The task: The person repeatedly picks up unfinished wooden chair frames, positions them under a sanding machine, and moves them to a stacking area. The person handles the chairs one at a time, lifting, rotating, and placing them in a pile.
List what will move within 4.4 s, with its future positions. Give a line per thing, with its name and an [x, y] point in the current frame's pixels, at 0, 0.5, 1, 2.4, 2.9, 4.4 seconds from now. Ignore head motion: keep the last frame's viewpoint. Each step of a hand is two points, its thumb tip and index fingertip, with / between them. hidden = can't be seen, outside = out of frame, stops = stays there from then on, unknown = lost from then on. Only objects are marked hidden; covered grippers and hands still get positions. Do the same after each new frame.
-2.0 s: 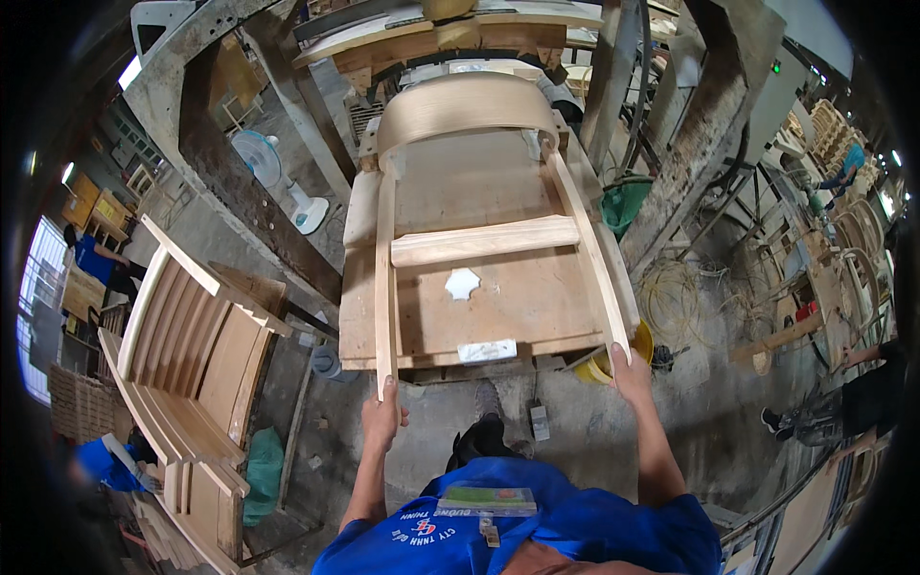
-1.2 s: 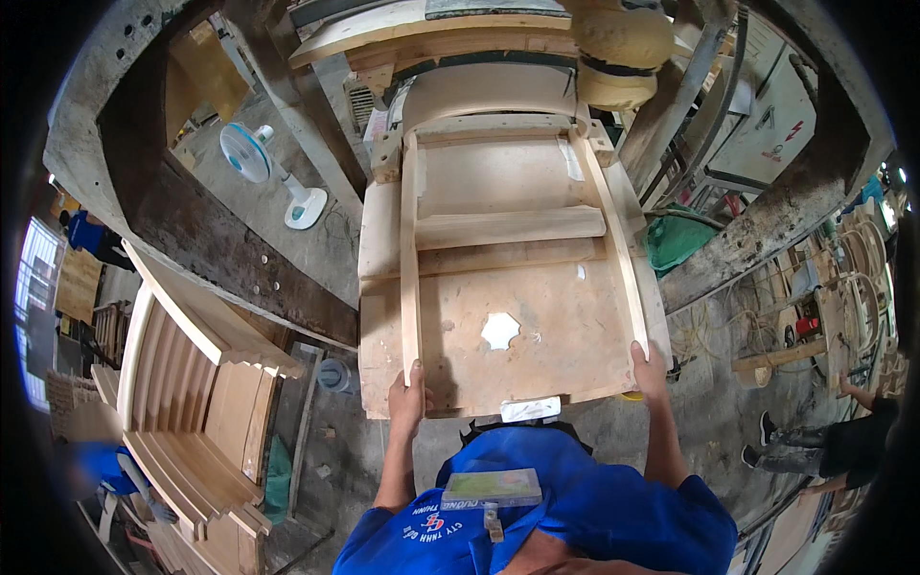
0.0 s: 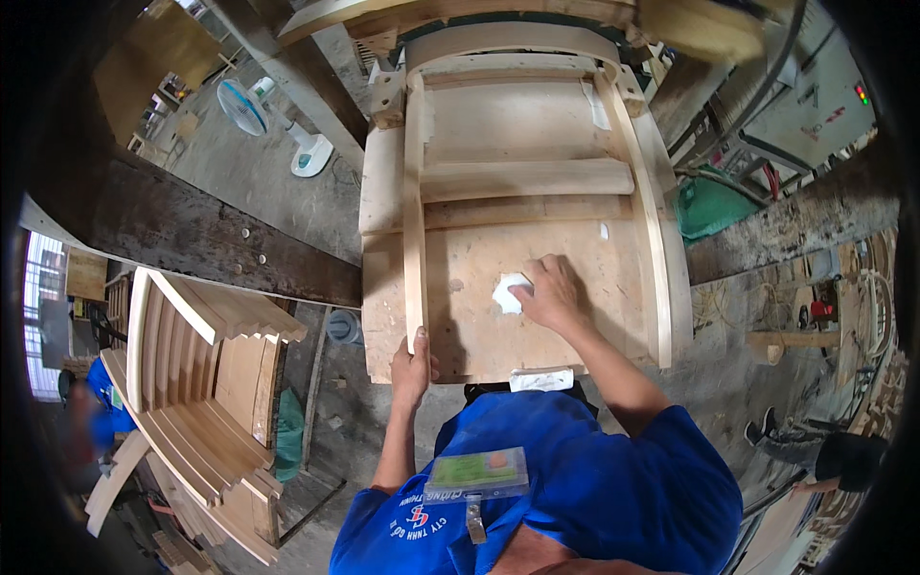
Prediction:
white star-shaped piece: [510, 293] [490, 213] hidden [530, 299] stops
left hand: [422, 329]/[428, 342] [434, 339]/[434, 345] [443, 350]/[422, 356] [429, 333]/[432, 342] [423, 323]/[427, 334] [416, 323]/[420, 334]
right hand: [519, 290]/[531, 269] [492, 188]/[494, 188] [431, 68]/[437, 67] [664, 291]/[679, 285] [663, 305]/[651, 326] [655, 310]/[643, 329]

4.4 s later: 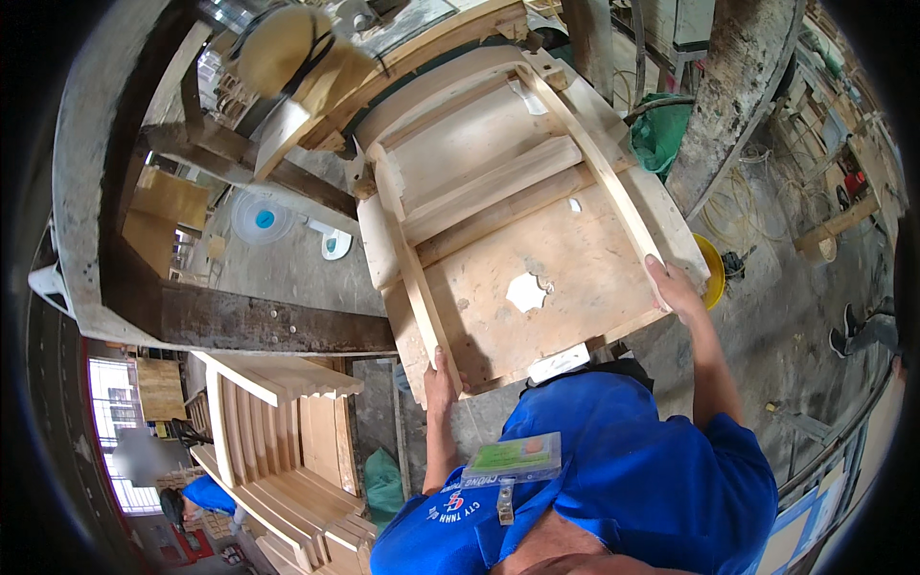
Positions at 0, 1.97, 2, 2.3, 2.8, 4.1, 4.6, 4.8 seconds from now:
wooden chair frame with curved backrest: [490, 185] [485, 186] [485, 187] [489, 201] [493, 215] [538, 263] [639, 371] [707, 391]
left hand: [438, 346]/[451, 356] [426, 333]/[452, 351] [426, 335]/[452, 351] [424, 357]/[451, 369] [418, 389]/[445, 402] [407, 353]/[404, 324] [477, 402]/[489, 365] [513, 429]/[534, 391]
right hand: [649, 257]/[651, 280] [648, 252]/[642, 269] [649, 253]/[643, 270] [659, 274]/[650, 289] [676, 306]/[664, 320] [645, 359]/[656, 355] [700, 419]/[706, 410] [719, 447]/[722, 440]

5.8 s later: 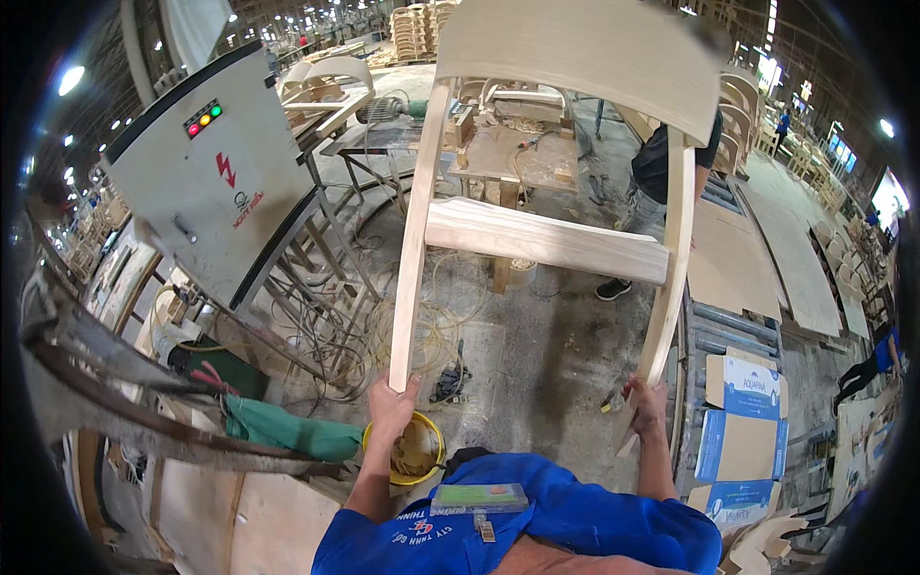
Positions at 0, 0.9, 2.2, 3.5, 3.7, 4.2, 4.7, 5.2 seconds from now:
wooden chair frame with curved backrest: [549, 224] [514, 144] stops
left hand: [416, 379]/[406, 379] [443, 195]/[438, 204] [447, 201]/[433, 195] [584, 521]/[594, 511] outside outside unknown
right hand: [630, 375]/[634, 374] [572, 212]/[575, 215] [526, 175]/[529, 170] [491, 544]/[484, 540] outside outside unknown

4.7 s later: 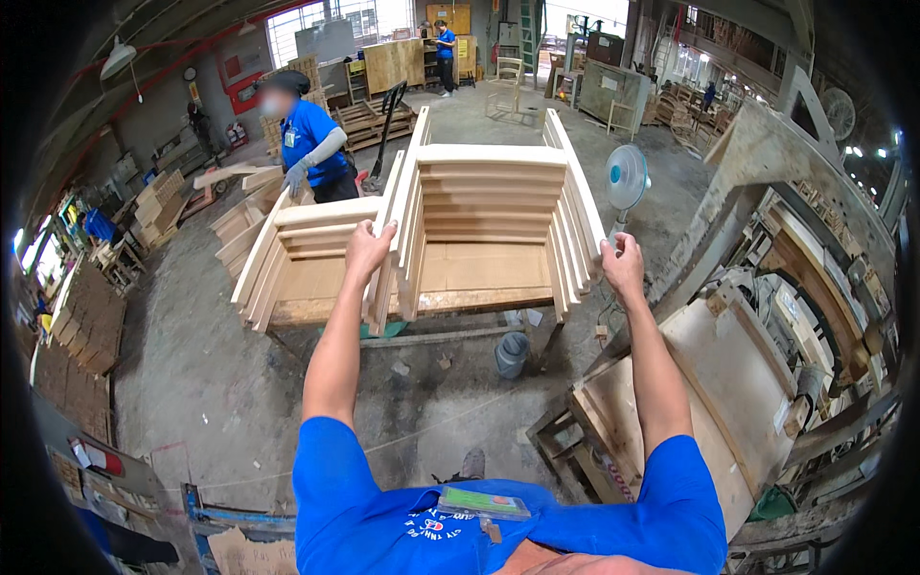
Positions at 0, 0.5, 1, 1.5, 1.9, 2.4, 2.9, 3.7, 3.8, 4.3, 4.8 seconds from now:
H-shaped wooden chair frame: [492, 154] [496, 159] [500, 263] [527, 480] [598, 535] [664, 477] [666, 480] [670, 487] stops
left hand: [394, 228]/[373, 226] [406, 243]/[403, 239] [395, 418]/[386, 404] [404, 486]/[408, 485] [500, 489]/[498, 479] [600, 432]/[615, 399] [590, 444]/[605, 409] outside outside outside outside/[550, 569]
right hand: [603, 242]/[617, 237] [594, 253]/[602, 250] [607, 370]/[614, 364] [619, 554]/[636, 546] outside [647, 567]/[647, 571] outside outside outside unknown

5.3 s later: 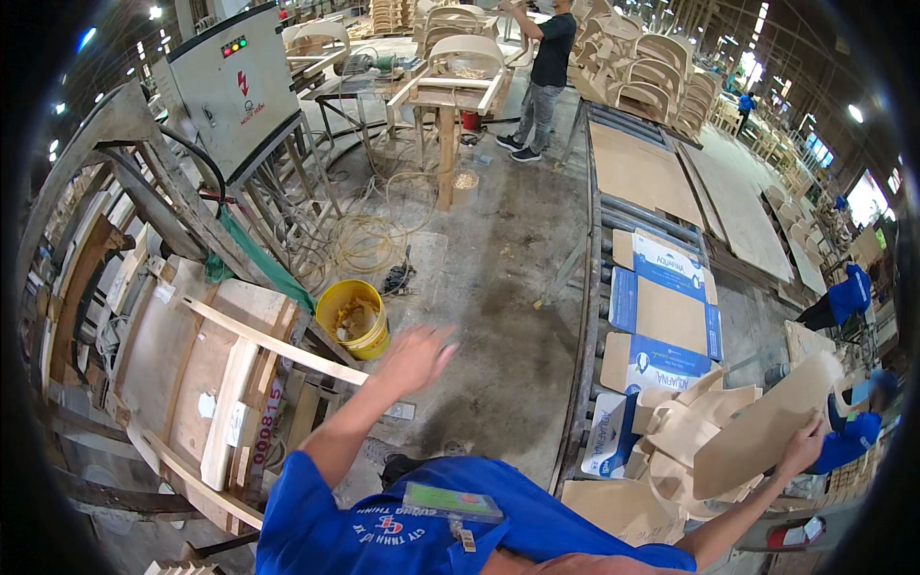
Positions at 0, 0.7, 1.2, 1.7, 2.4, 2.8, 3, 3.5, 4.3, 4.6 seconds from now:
curved wooden backrest panel: [766, 427] [563, 301] [204, 313] [125, 333] [149, 372] [159, 378] [160, 378] [130, 397] [159, 372] [159, 373]
left hand: [450, 353]/[450, 331] [544, 345]/[581, 325] [133, 356]/[122, 342] [106, 427]/[84, 403] [126, 439]/[119, 439] [132, 444]/[125, 445] [132, 445]/[125, 447] [125, 443]/[113, 440] [127, 443]/[118, 438] [131, 441]/[122, 441]
right hand: [816, 413]/[820, 410] [652, 242]/[629, 243] [362, 329]/[349, 266] [203, 261]/[212, 253] [173, 276]/[167, 263] [163, 293]/[158, 281] [163, 291]/[158, 279] [161, 286]/[156, 277] [184, 271]/[180, 257] [187, 276]/[181, 262]

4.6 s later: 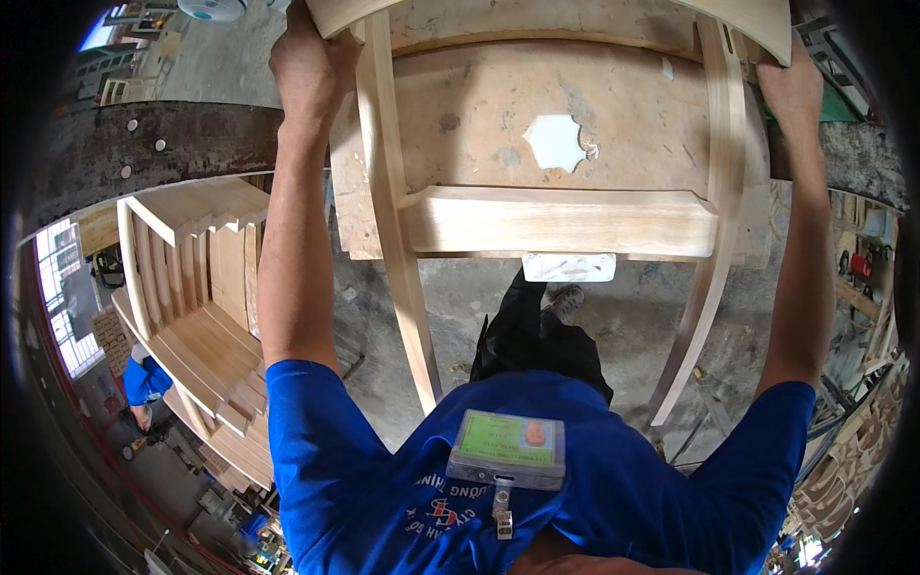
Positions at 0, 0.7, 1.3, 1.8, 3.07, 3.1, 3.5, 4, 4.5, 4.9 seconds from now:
H-shaped wooden chair frame: [558, 223] [558, 223] [558, 223] [558, 223] outside outside outside stops
curved wooden backrest panel: [553, 0] outside outside outside hidden hidden hidden hidden hidden hidden
left hand: [336, 14]/outside [338, 15]/outside [348, 16]/outside [385, 204]/[358, 186] [392, 178]/[418, 192] [390, 171]/[415, 185] [389, 153]/[413, 171] [390, 158]/[415, 176] stops
right hand: [765, 42]/[776, 22] [749, 23]/outside unknown

